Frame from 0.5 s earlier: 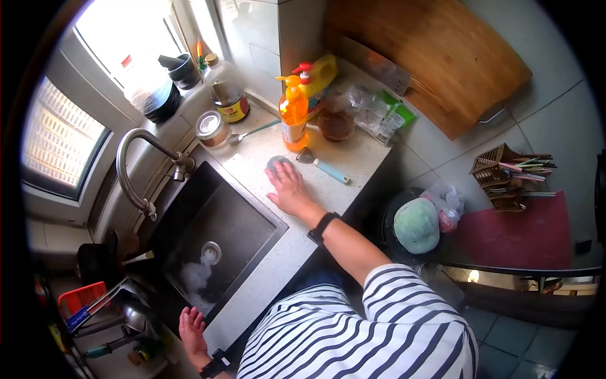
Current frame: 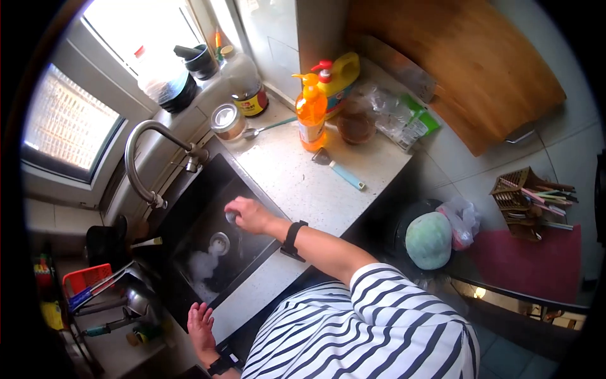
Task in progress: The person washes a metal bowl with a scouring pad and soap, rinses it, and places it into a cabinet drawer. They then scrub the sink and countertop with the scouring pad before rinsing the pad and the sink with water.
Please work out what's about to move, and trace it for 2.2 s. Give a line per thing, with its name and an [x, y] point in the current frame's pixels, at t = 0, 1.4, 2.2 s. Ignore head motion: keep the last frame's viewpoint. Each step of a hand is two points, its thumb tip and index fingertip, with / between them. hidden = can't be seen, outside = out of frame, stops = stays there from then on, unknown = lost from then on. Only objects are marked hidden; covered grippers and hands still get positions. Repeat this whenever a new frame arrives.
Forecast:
gray scouring pad: [231, 215] [301, 192] hidden
left hand: [191, 310]/[196, 304] [212, 338]/[214, 333] outside
right hand: [238, 216]/[228, 212] [304, 196]/[298, 185] [247, 288]/[240, 278]

